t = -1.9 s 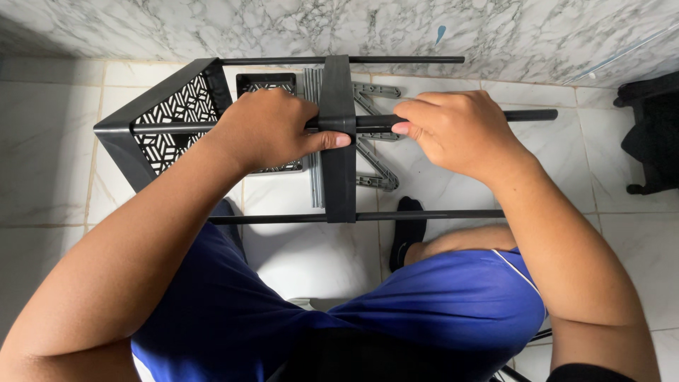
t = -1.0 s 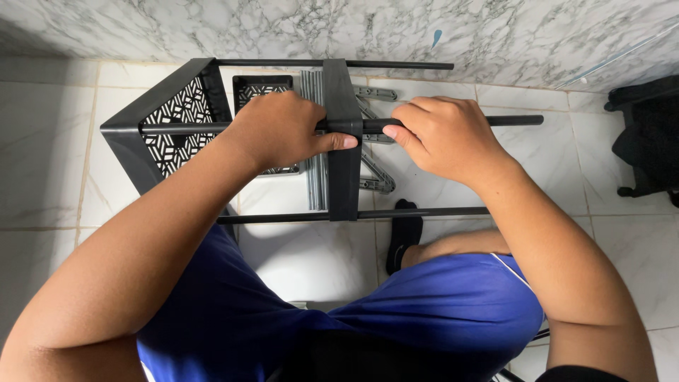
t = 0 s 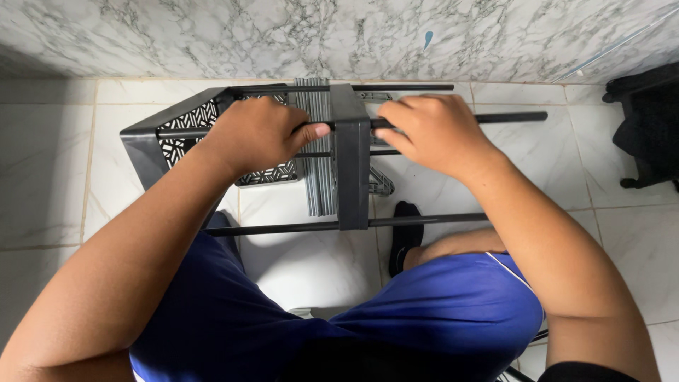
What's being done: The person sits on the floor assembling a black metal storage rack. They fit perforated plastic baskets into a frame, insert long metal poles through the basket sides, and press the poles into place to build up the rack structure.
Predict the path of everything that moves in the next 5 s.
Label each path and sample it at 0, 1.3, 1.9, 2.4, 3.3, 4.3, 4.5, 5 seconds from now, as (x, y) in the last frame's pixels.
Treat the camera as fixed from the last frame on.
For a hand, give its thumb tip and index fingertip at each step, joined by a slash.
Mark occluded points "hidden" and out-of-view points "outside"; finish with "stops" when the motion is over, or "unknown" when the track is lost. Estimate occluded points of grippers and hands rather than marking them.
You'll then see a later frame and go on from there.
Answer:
black storage rack with baskets and poles: (348, 151) (342, 137) (345, 141) (347, 148) (348, 149) (340, 146) (338, 143) (341, 138)
left hand: (325, 129)/(293, 136) (323, 129)/(281, 138) (323, 131)/(279, 140) (327, 143)/(286, 152) (324, 135)/(289, 139) (318, 141)/(284, 147) (318, 136)/(282, 144) (318, 124)/(280, 136)
right hand: (381, 133)/(387, 117) (387, 130)/(397, 111) (377, 131)/(413, 124) (380, 143)/(414, 141) (375, 137)/(409, 130) (369, 144)/(389, 133) (365, 139)/(388, 129) (370, 124)/(389, 111)

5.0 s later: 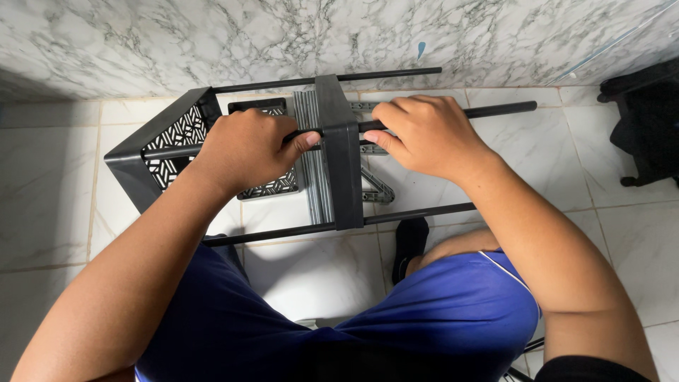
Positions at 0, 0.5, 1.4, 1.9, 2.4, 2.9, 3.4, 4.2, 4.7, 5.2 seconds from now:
black storage rack with baskets and poles: (339, 151) (346, 150) (349, 154) (347, 152) (345, 156) (345, 158) (340, 160) (341, 131) (359, 120) (389, 121)
left hand: (316, 138)/(279, 150) (318, 134)/(285, 143) (326, 138)/(292, 145) (324, 135)/(290, 143) (321, 141)/(287, 149) (320, 139)/(286, 147) (316, 143)/(288, 147) (303, 96)/(281, 110) (299, 137)/(292, 128) (309, 155)/(297, 153)
right hand: (367, 136)/(385, 122) (383, 127)/(409, 124) (377, 138)/(383, 124) (378, 134)/(400, 122) (375, 134)/(397, 133) (372, 138)/(398, 134) (362, 136)/(390, 141) (351, 154)/(366, 146) (370, 140)/(379, 129) (373, 149)/(376, 144)

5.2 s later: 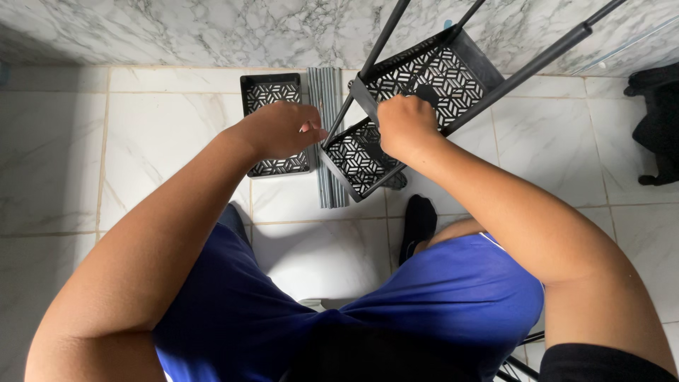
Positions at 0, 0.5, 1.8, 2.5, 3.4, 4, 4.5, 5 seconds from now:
black storage rack with baskets and poles: (408, 104) (406, 110) (395, 107) (396, 118) (398, 122) (396, 126) (402, 128) (407, 131)
left hand: (324, 135)/(312, 132) (360, 182)/(352, 145) (359, 149)/(320, 104) (337, 133)/(320, 84) (337, 136)/(327, 89) (333, 145)/(319, 93) (321, 133)/(315, 106) (249, 111)/(253, 109)
right hand: (389, 133)/(393, 128) (366, 129)/(368, 123) (502, 83)/(505, 67) (507, 126)/(504, 125) (492, 139)/(498, 140) (462, 141)/(482, 144) (396, 155)/(408, 149) (291, 197)/(295, 192)

